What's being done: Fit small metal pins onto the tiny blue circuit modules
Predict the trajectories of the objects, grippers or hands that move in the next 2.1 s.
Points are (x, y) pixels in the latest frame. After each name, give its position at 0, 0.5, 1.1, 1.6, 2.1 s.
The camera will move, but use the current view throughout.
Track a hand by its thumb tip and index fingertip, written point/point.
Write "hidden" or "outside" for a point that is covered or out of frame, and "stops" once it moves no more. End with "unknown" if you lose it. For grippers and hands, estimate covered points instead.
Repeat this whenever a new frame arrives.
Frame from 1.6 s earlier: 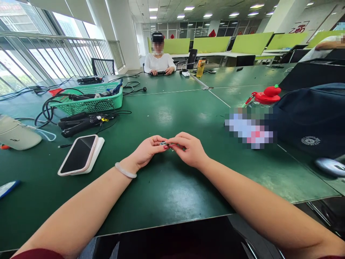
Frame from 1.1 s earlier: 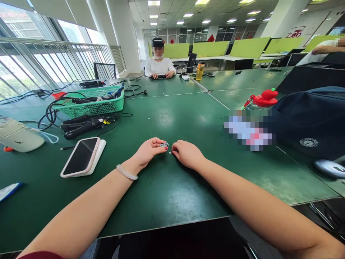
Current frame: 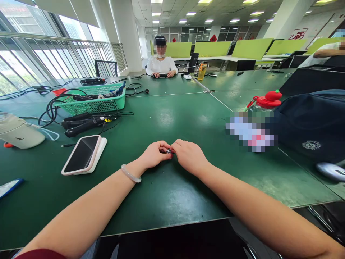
left hand: (174, 157)/(171, 151) (173, 154)/(171, 148) (173, 148)/(173, 141) (153, 141)/(155, 139) (122, 140)/(124, 139)

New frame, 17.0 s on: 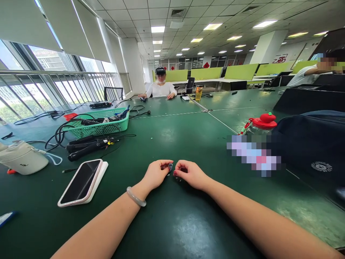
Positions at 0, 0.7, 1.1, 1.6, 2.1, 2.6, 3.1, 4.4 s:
tiny blue circuit module: (170, 167) (171, 161) (170, 161) (174, 166) (174, 167) (165, 163) (169, 165) (170, 166)
right hand: (174, 172)/(177, 174) (178, 161)/(178, 162) (178, 165)/(176, 164) (179, 166)/(178, 161) (178, 168)/(176, 158) (179, 178)/(179, 176) (178, 179)/(178, 180) (174, 177)/(170, 176)

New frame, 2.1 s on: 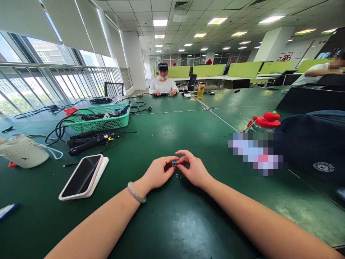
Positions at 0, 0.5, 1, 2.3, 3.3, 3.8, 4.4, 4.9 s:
tiny blue circuit module: (174, 163) (165, 159) (169, 162) stops
left hand: (173, 167)/(180, 158) (168, 161)/(169, 157) (170, 164)/(171, 160) stops
right hand: (179, 165)/(176, 154) (179, 174)/(179, 173) (178, 176)/(178, 177) (174, 173)/(170, 172) (173, 176)/(175, 175) (171, 177)/(174, 176) (174, 172)/(176, 173) (178, 168)/(178, 171)

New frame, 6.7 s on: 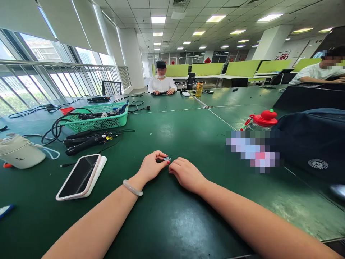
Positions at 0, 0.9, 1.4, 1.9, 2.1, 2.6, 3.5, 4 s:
left hand: (169, 162)/(167, 158) (175, 166)/(171, 161) (175, 168)/(171, 163) (175, 169)/(170, 164) (175, 168)/(170, 163) (175, 169)/(170, 164) (172, 164)/(169, 161) (171, 160)/(168, 156)
right hand: (171, 171)/(172, 173) (176, 164)/(171, 165) (176, 165)/(171, 165) (179, 165)/(171, 162) (179, 165)/(171, 162) (177, 165)/(171, 163) (176, 166)/(168, 162) (179, 163)/(175, 156)

